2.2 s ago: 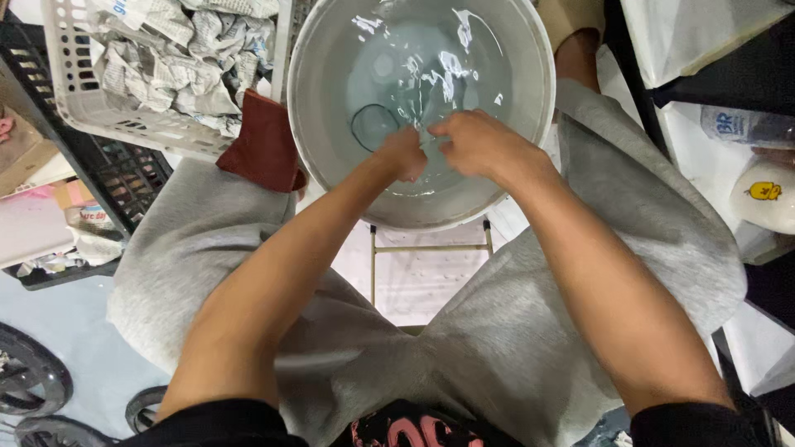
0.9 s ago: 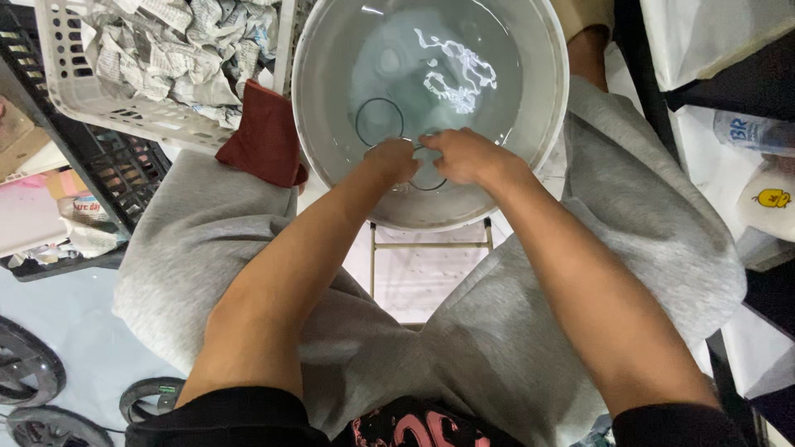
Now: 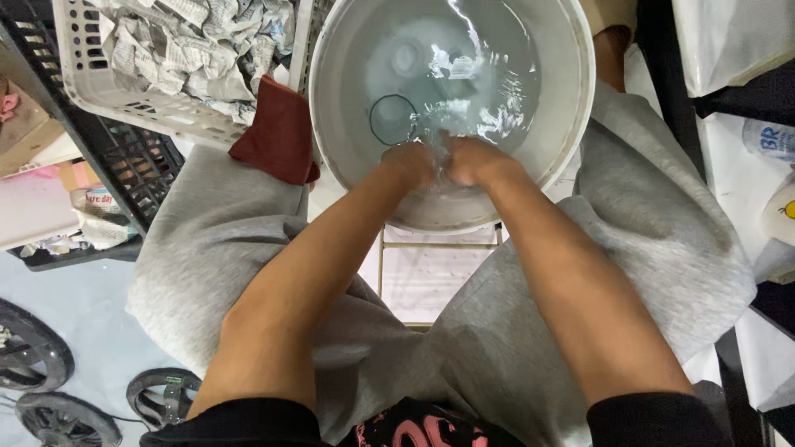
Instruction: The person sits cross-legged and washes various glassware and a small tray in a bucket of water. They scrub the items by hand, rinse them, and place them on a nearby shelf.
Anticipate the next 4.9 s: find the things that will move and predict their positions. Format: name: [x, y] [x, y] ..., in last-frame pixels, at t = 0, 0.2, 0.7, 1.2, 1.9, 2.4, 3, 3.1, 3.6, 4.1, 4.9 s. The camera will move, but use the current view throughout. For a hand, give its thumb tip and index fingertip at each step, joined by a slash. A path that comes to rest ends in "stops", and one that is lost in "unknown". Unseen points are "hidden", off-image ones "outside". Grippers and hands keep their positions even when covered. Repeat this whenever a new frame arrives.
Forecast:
clear drinking glass: [439, 147] [440, 149] [442, 145] [444, 136] [443, 71] [438, 71] [428, 70] [427, 82] [432, 87] [428, 156] [423, 150]
left hand: [433, 180]/[423, 160] [428, 178]/[423, 160] [422, 166]/[424, 159] [416, 153]/[420, 140] [429, 132]/[426, 123] [432, 125]/[417, 95] [431, 109]/[401, 57] [434, 119]/[401, 71] [446, 122]/[417, 60] [428, 189]/[423, 118] [430, 188]/[416, 121]
right hand: [449, 168]/[446, 143] [452, 166]/[455, 161] [465, 144]/[446, 122] [448, 137]/[450, 126] [423, 69]/[409, 46] [426, 62]/[430, 50] [461, 30]/[454, 44] [444, 37]/[454, 64] [411, 113]/[429, 101] [442, 156]/[442, 136] [428, 136]/[441, 142]

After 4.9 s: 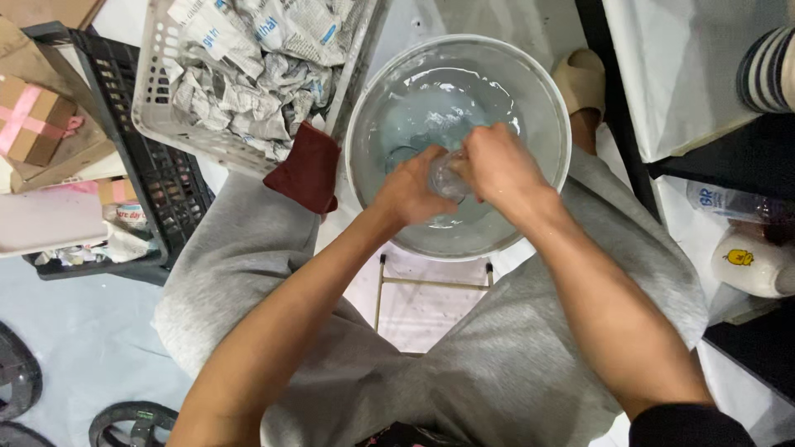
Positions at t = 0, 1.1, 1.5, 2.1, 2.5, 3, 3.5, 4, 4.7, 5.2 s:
clear drinking glass: [448, 176] [443, 174] [456, 160] [450, 152] [460, 157] [467, 170] [459, 192] [456, 174] [461, 162] [479, 175]
left hand: [451, 209]/[442, 152] [457, 197]/[438, 168] [474, 179]/[444, 137] [428, 126]/[444, 137] [463, 152]/[471, 136] [451, 139]/[472, 136] [460, 139]/[478, 166] [429, 146]/[457, 162] [437, 143]/[460, 164] [503, 216]/[481, 122]
right hand: [457, 164]/[466, 170] [436, 172]/[440, 186] [454, 115]/[464, 153] [479, 106]/[478, 135] [480, 119]/[481, 135] [479, 116]/[489, 138] [487, 110]/[483, 137] [439, 147]/[477, 122] [464, 121]/[482, 140] [503, 95]/[487, 118]

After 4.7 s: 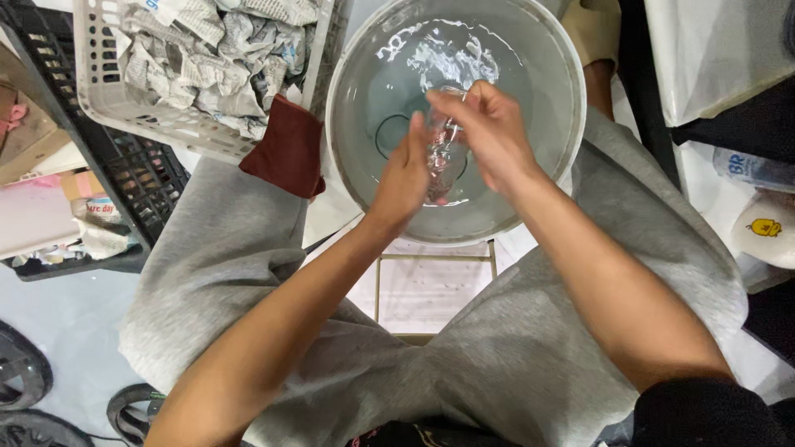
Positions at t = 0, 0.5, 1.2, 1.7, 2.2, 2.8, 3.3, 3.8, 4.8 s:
clear drinking glass: [445, 139] [466, 154] [451, 144] [440, 139] [439, 147] [448, 151] [450, 138] [443, 121] [441, 144]
left hand: [415, 120]/[446, 140] [492, 199]/[462, 94] [472, 184]/[456, 128] [472, 177]/[437, 125] [456, 173]/[419, 124] [447, 186]/[423, 139] [452, 177]/[420, 128] [453, 147]/[432, 92] [440, 167]/[439, 116]
right hand: [445, 91]/[468, 112] [489, 57]/[474, 84] [441, 98]/[435, 94] [457, 120]/[432, 81] [445, 130]/[450, 117] [443, 139]/[452, 135] [442, 137]/[457, 134] [429, 153]/[450, 142] [450, 132]/[454, 141]

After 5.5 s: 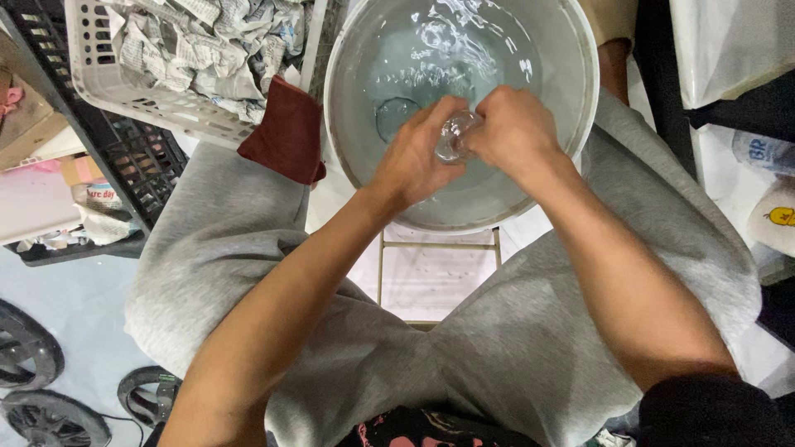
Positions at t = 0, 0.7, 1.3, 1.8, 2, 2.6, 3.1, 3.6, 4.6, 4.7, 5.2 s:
clear drinking glass: [456, 135] [456, 138] [456, 122] [453, 131] [449, 139] [450, 97] [436, 120] [444, 138] [478, 90] [481, 92] [488, 76]
left hand: [460, 166]/[461, 107] [468, 168]/[456, 108] [477, 156]/[439, 111] [487, 157]/[458, 127] [487, 156]/[463, 133] [438, 78]/[422, 59] [416, 84]/[416, 86] [432, 107]/[437, 111] [445, 122]/[419, 95] [449, 123]/[427, 90] [447, 159]/[438, 134]
right hand: [464, 139]/[481, 138] [469, 137]/[476, 143] [463, 86]/[472, 79] [444, 122]/[450, 135] [443, 120]/[448, 137] [481, 65]/[485, 89] [435, 115]/[439, 101] [445, 106]/[451, 103] [474, 80]/[492, 73] [471, 82]/[496, 72] [471, 100]/[496, 52]

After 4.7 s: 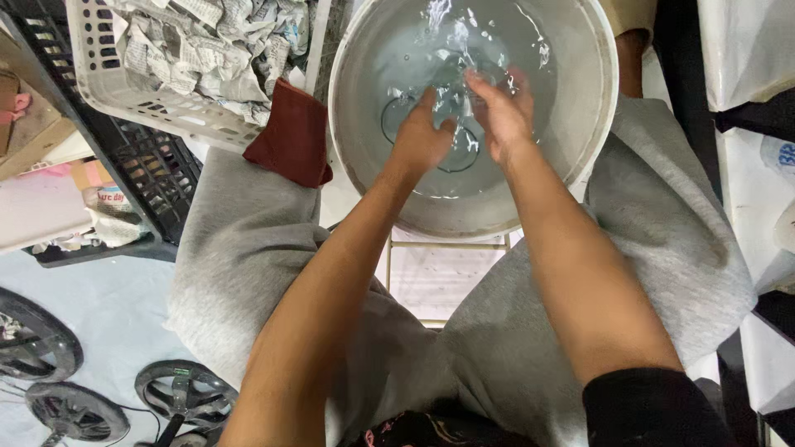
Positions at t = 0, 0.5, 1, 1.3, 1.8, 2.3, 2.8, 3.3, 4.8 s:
clear drinking glass: [482, 89] [488, 74] [475, 73] [471, 71] [477, 93] [463, 112] [467, 97] [470, 153] [462, 84]
left hand: [449, 121]/[427, 88] [447, 158]/[438, 132] [442, 165]/[436, 133] [434, 156]/[423, 128] [431, 158]/[413, 129] [449, 156]/[450, 58] [458, 149]/[450, 59] [442, 164]/[476, 108] [399, 157]/[403, 106]
right hand: [471, 79]/[497, 69] [472, 98]/[496, 49] [475, 105]/[474, 45] [475, 109]/[473, 29] [471, 133]/[478, 46] [448, 155]/[474, 42] [452, 143]/[485, 46] [449, 184]/[463, 127] [431, 119]/[489, 29]

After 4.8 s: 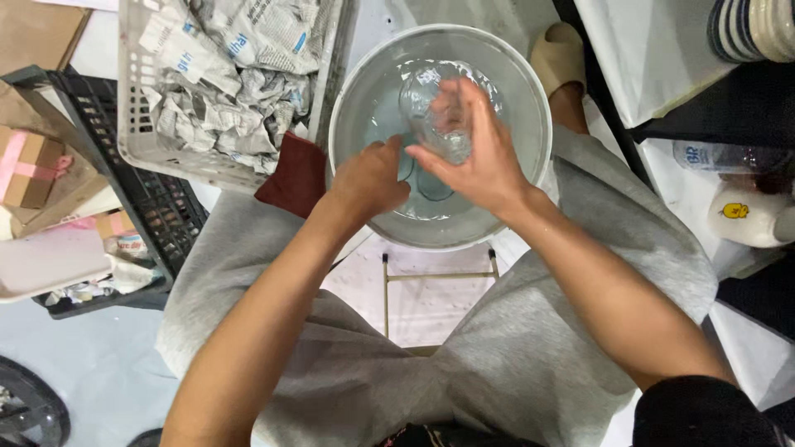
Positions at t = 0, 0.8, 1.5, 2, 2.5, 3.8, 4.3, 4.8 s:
clear drinking glass: [437, 118] [450, 180] [449, 175] outside hidden outside outside hidden
left hand: [393, 184]/[394, 142] [386, 194]/[384, 172] [387, 195]/[389, 174] [460, 178]/[473, 146] [467, 204]/[480, 177] [562, 240]/[614, 156] [530, 251]/[568, 168] [450, 172]/[455, 130]
right hand: [415, 148]/[454, 75] [434, 142]/[432, 148] [428, 143]/[423, 148] outside unknown

